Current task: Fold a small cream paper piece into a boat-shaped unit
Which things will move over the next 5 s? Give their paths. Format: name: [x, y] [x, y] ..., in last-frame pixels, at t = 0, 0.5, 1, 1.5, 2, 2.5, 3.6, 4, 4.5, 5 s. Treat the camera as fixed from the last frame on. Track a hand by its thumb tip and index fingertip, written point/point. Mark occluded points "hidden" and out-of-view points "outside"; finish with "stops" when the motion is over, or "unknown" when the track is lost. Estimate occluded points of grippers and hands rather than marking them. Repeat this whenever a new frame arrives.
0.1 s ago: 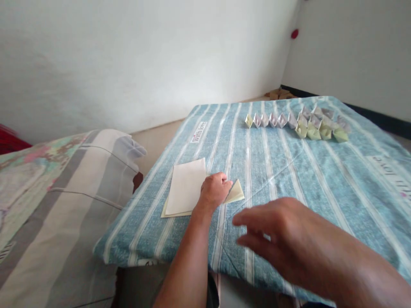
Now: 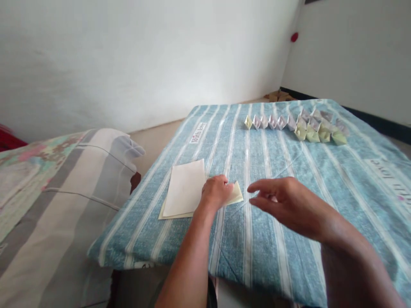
small folded cream paper piece: [236, 193] [238, 192] [242, 196] [243, 189] [244, 183] [244, 181] [236, 192] [236, 196] [245, 183] [248, 178]
left hand: [230, 186]/[230, 188] [240, 192]/[236, 192] [244, 188]/[242, 190] [248, 180]/[243, 185] [248, 183]/[238, 194] [244, 180]/[240, 190] [238, 173]/[236, 180] [240, 174]/[237, 182] [251, 185]/[240, 198] [252, 181]/[245, 195]
right hand: [251, 204]/[248, 204] [256, 192]/[254, 190] [255, 193]/[252, 192] [248, 187]/[251, 194] [248, 182]/[251, 190] [249, 181]/[253, 190] [239, 192]/[245, 200] [240, 196]/[247, 203] [250, 185]/[255, 193] [252, 179]/[257, 187]

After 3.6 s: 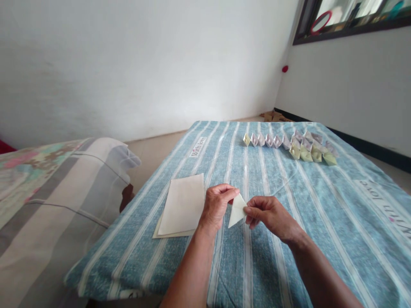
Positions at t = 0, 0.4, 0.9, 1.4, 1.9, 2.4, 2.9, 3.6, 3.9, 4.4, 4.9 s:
small folded cream paper piece: [238, 210] [238, 213] [247, 200] [250, 196] [254, 191] [256, 188] [256, 186] [253, 191] [244, 200] [243, 202] [240, 208]
left hand: [240, 190]/[238, 197] [242, 191]/[239, 198] [253, 202]/[242, 216] [254, 199]/[247, 213] [253, 202]/[249, 214] [252, 201]/[247, 213] [251, 200]/[245, 210] [243, 205]/[240, 210] [251, 197]/[240, 206] [252, 197]/[240, 207] [245, 190]/[239, 199]
right hand: [242, 210]/[247, 218] [242, 214]/[249, 222] [252, 203]/[256, 211] [254, 196]/[258, 204] [259, 192]/[261, 200] [261, 190]/[263, 197] [262, 188]/[264, 196] [257, 192]/[262, 200] [248, 199]/[253, 207] [245, 201]/[250, 211] [242, 207]/[248, 216]

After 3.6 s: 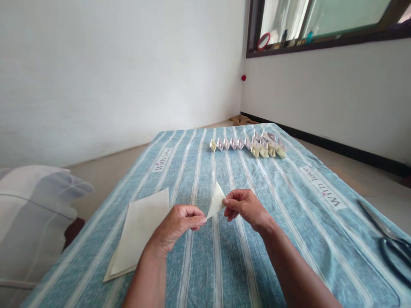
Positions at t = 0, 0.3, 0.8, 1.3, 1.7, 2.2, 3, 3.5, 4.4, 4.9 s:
small folded cream paper piece: [216, 200] [208, 212] [207, 214] [204, 222] [204, 223] [205, 221] [205, 222] [205, 221] [215, 200] [217, 198]
left hand: [208, 218]/[206, 223] [213, 207]/[205, 219] [214, 207]/[204, 220] [207, 201]/[203, 212] [201, 197]/[201, 206] [211, 205]/[205, 216] [205, 201]/[203, 208] [202, 197]/[201, 203] [212, 209]/[209, 219] [212, 212]/[211, 219]
right hand: [219, 201]/[226, 207] [211, 210]/[218, 217] [208, 213]/[216, 221] [206, 220]/[213, 227] [206, 224]/[214, 229] [208, 221]/[213, 226] [207, 222]/[213, 226] [206, 221]/[214, 226] [216, 201]/[223, 210] [218, 199]/[224, 208]

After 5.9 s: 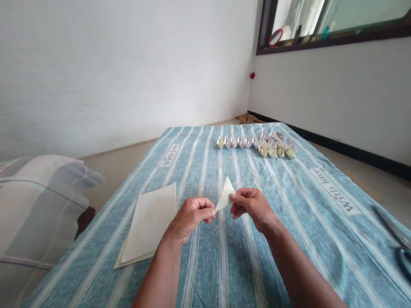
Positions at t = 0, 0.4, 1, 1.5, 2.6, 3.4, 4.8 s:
small folded cream paper piece: [225, 194] [223, 197] [223, 196] [223, 198] [223, 196] [223, 194] [220, 204]
left hand: [217, 212]/[215, 216] [219, 201]/[216, 192] [223, 206]/[222, 190] [226, 207]/[224, 189] [220, 199]/[220, 186] [223, 204]/[220, 189] [219, 199]/[222, 193]
right hand: [229, 195]/[235, 204] [224, 197]/[230, 207] [222, 204]/[227, 208] [222, 208]/[225, 209] [226, 199]/[229, 206] [226, 195]/[227, 203] [225, 203]/[228, 210]

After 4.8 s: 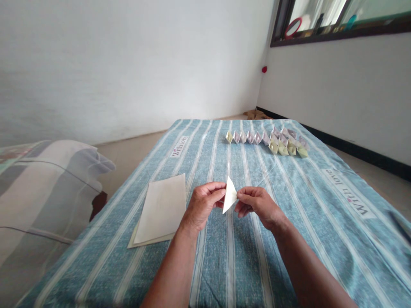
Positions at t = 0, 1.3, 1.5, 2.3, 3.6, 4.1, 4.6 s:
small folded cream paper piece: [229, 195] [227, 198] [228, 196] [232, 194] [238, 195] [239, 194] [235, 189]
left hand: [229, 190]/[231, 185] [222, 195]/[225, 186] [222, 195]/[228, 186] [226, 195]/[232, 188] [239, 207]/[241, 182] [241, 205]/[243, 187] [241, 198]/[241, 188]
right hand: [235, 194]/[236, 202] [236, 195]/[236, 191] [231, 199]/[231, 198] [233, 199]/[234, 194] [244, 197]/[239, 194] [244, 197]/[241, 195] [245, 185]/[244, 186]

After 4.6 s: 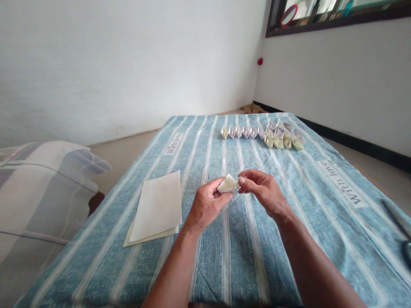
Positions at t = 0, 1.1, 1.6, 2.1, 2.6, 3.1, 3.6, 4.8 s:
small folded cream paper piece: [228, 185] [230, 189] [232, 194] [233, 190] [235, 192] [235, 194] [236, 191] [233, 184]
left hand: [234, 194]/[235, 183] [235, 197]/[232, 175] [236, 199]/[235, 174] [236, 197]/[232, 184] [236, 199]/[234, 207] [237, 202]/[236, 210] [237, 204]/[236, 211] [240, 192]/[239, 197]
right hand: [238, 181]/[237, 182] [235, 186]/[235, 183] [236, 189]/[236, 194] [237, 185]/[236, 188] [239, 185]/[239, 192] [240, 185]/[242, 195] [239, 180]/[241, 189] [240, 175]/[240, 182]

